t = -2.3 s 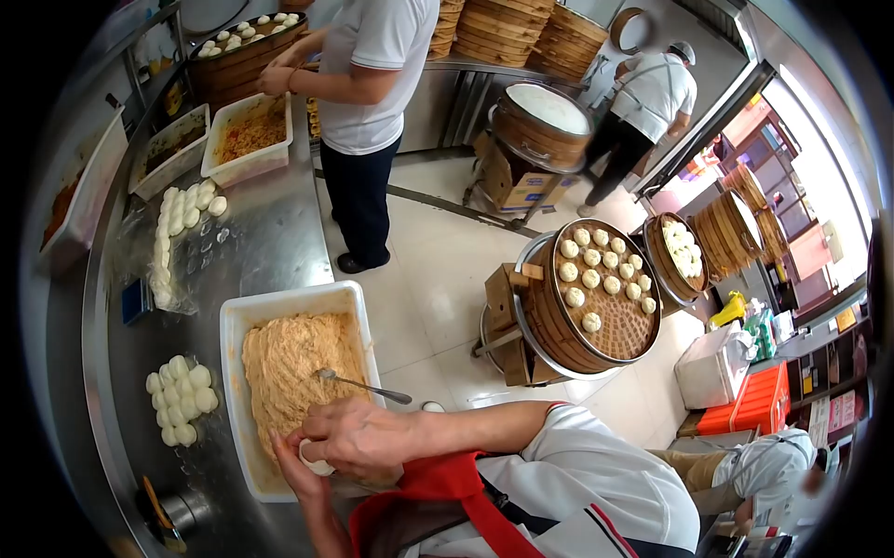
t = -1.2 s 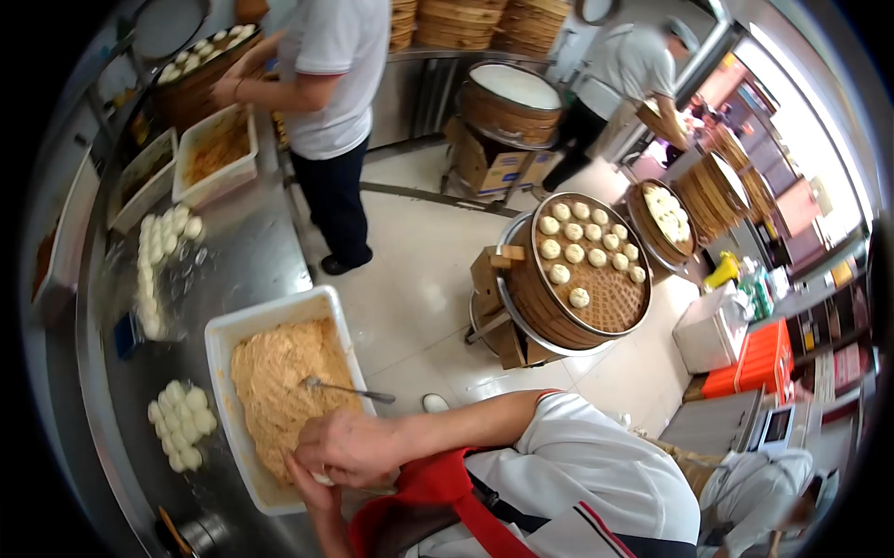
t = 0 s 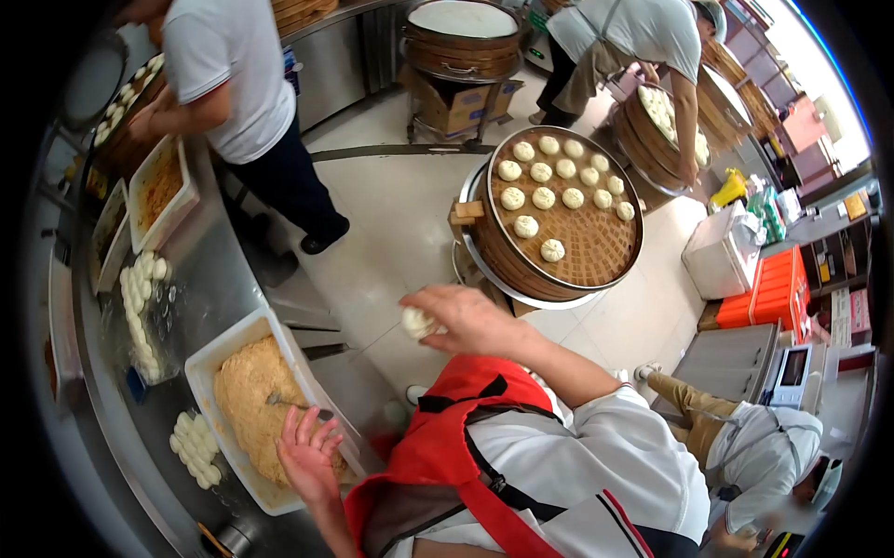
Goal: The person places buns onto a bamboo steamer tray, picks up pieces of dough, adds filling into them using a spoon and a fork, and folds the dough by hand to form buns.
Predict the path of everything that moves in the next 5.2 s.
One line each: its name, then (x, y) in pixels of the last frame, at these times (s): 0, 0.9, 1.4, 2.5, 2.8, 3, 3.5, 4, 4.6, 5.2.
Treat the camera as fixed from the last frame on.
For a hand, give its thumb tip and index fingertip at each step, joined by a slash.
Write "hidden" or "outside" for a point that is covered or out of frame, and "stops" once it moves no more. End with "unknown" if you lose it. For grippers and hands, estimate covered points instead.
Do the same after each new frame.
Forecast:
pleated white bun: (418, 321) (598, 256) (586, 253) (575, 262) stops
white dough piece / bun: (212, 474) (212, 474) (212, 474) (212, 474) (212, 474) (212, 474) (212, 474) (207, 470) (289, 510) hidden
metal fork: (299, 406) (299, 406) (299, 406) (299, 406) (299, 406) (299, 406) (299, 406) (299, 406) (299, 406) (273, 395)
left hand: (273, 438)/(292, 407) (396, 304)/(394, 289) (408, 302)/(407, 289) (329, 391)/(322, 373) (263, 448)/(260, 433) (231, 485)/(226, 471) (225, 495)/(227, 490) (205, 464)/(205, 469) (291, 510)/(280, 504) (272, 489)/(252, 494)
right hand: (428, 339)/(410, 304) (592, 270)/(598, 251) (581, 271)/(586, 248) (515, 249)/(519, 208) (462, 271)/(454, 225) (437, 281)/(418, 240) (384, 300)/(355, 266) (394, 307)/(367, 281) (301, 404)/(278, 381) (290, 404)/(271, 401)

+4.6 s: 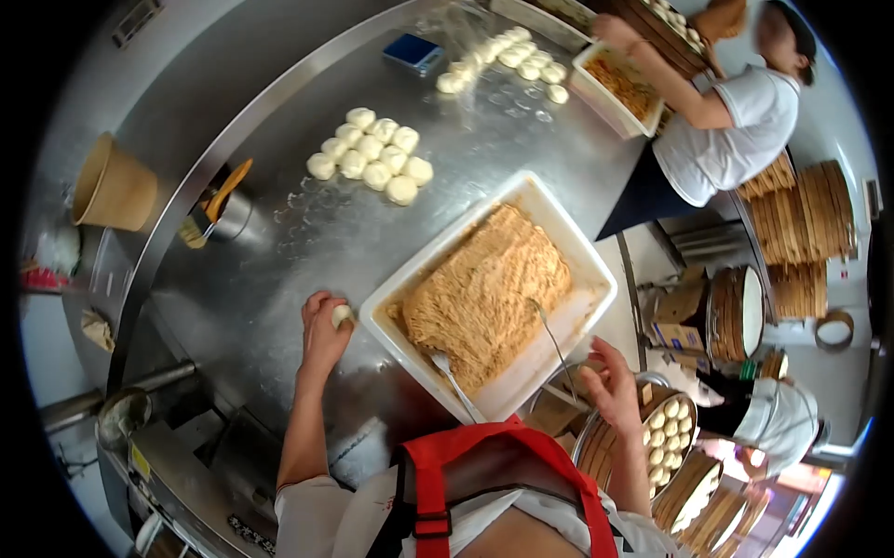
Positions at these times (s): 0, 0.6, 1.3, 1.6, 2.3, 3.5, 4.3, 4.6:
white dough piece / bun: (341, 317) hidden hidden hidden hidden (333, 331) (555, 323) (537, 319)
metal fork: (550, 335) (569, 326) (593, 298) (584, 331) (600, 302) (578, 357) (580, 372) (569, 369)
left hand: (344, 320)/(341, 300) (363, 288)/(345, 259) (374, 302)/(353, 265) (371, 303)/(352, 265) unknown
right hand: (587, 372)/(598, 341) (594, 366)/(589, 344) (612, 323)/(605, 309) (610, 349)/(601, 337) (618, 323)/(611, 311) (595, 380)/(590, 364) (598, 402)/(586, 382) (588, 400)/(575, 382)

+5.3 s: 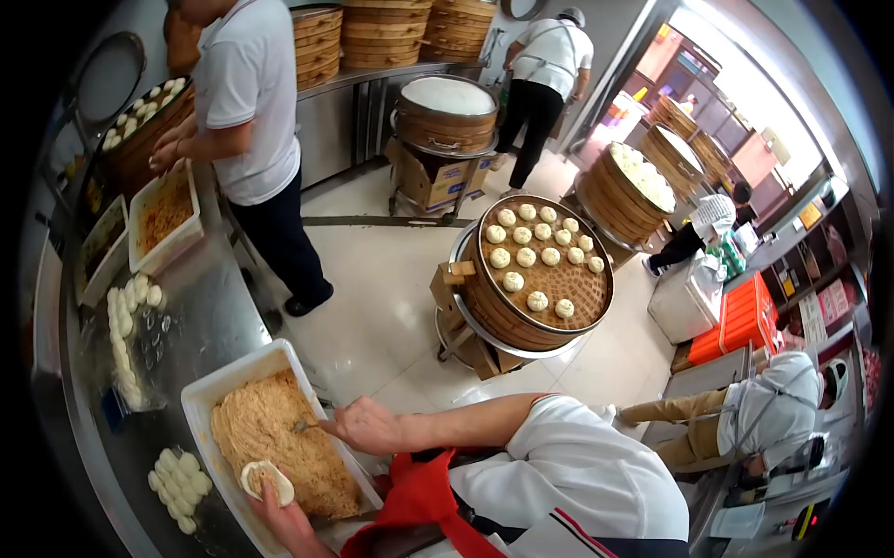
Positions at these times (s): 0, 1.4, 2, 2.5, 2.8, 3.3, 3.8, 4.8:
white dough piece / bun: (267, 484) (285, 472) (288, 468) (295, 465) (299, 464) stops
left hand: (262, 483)/(248, 468) (276, 480)/(272, 455) (286, 464)/(270, 448) (292, 463)/(276, 445) (303, 462)/(282, 444) (311, 468)/(292, 439) (314, 459)/(301, 437) (298, 459)/(293, 438)
right hand: (342, 431)/(324, 419) (320, 468)/(315, 459) (315, 461)/(312, 452) (312, 452)/(307, 442) stops

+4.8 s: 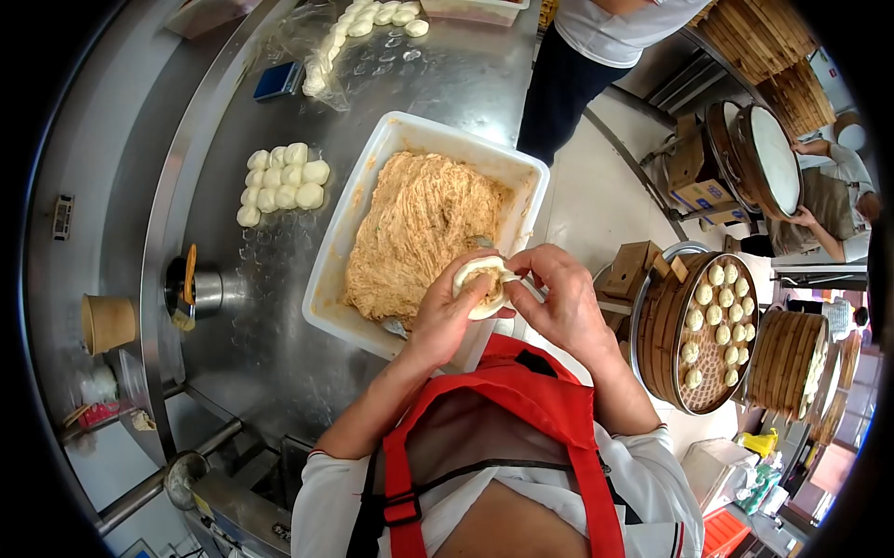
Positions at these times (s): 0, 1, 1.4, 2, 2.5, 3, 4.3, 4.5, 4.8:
white dough piece / bun: (483, 286) (480, 278) (481, 287) (479, 291) (484, 292) (480, 304) (466, 305) (468, 307) (473, 298)
left hand: (486, 277)/(497, 253) (477, 268)/(486, 251) (478, 288)/(496, 256) (475, 293)/(497, 266) (471, 288)/(490, 269) (467, 296)/(486, 278) (416, 245)/(463, 269) (419, 245)/(468, 270) (418, 245)/(476, 264)
right hand: (515, 286)/(521, 270) (508, 291)/(509, 274) (508, 291)/(509, 274) (503, 293)/(504, 276) (510, 293)/(512, 272) (507, 305)/(508, 284) (496, 316)/(488, 283) stops

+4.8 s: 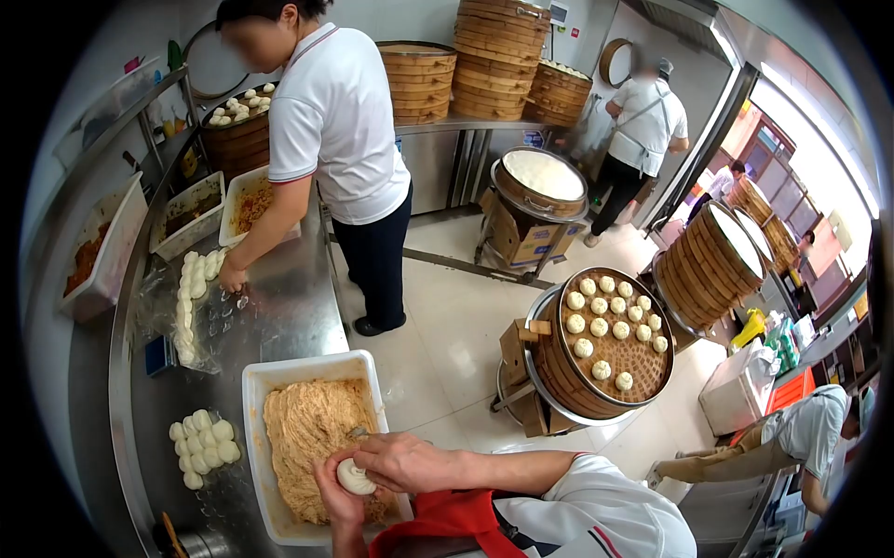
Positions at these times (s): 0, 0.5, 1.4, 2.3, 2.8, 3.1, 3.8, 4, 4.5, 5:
white dough piece / bun: (356, 476) (353, 477) (354, 476) (363, 486) (362, 488) (367, 491) (375, 492) (372, 487) (380, 479) (412, 472)
left hand: (304, 459)/(350, 452) (321, 458)/(359, 450) (308, 453)/(345, 459) (325, 455)/(355, 451) (345, 467)/(341, 447) (341, 464)/(365, 451) (335, 462)/(373, 458) (330, 464)/(372, 465) (332, 459)/(362, 435) (364, 452)/(392, 427)
right hand: (375, 479)/(353, 461) (370, 477)/(361, 467) (373, 477)/(359, 463) (380, 490)/(362, 478) (383, 499)/(378, 491) (393, 509)/(379, 498) (389, 498)/(379, 487) (399, 492)/(375, 476) (402, 496)/(369, 452) (428, 488)/(407, 453)

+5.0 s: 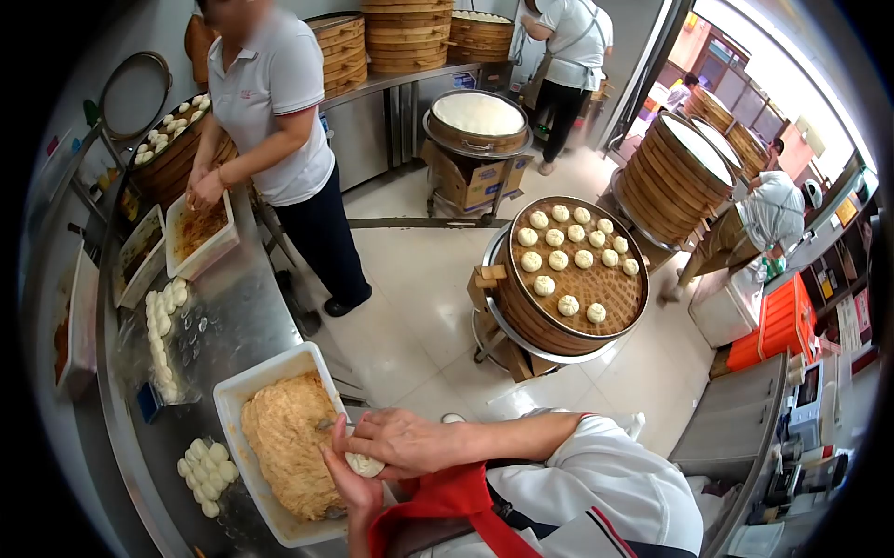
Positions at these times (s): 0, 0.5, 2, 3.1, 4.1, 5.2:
white dough piece / bun: (365, 459) (423, 412) (619, 301) stops
left hand: (318, 446)/(342, 415) (330, 434)/(346, 410) (521, 288)/(512, 284) (530, 302)/(523, 296) stops
right hand: (381, 474)/(347, 444) (433, 429)/(411, 395) (616, 311)/(621, 295) (623, 303)/(628, 299) (621, 302)/(625, 301) (633, 296)/(634, 297)

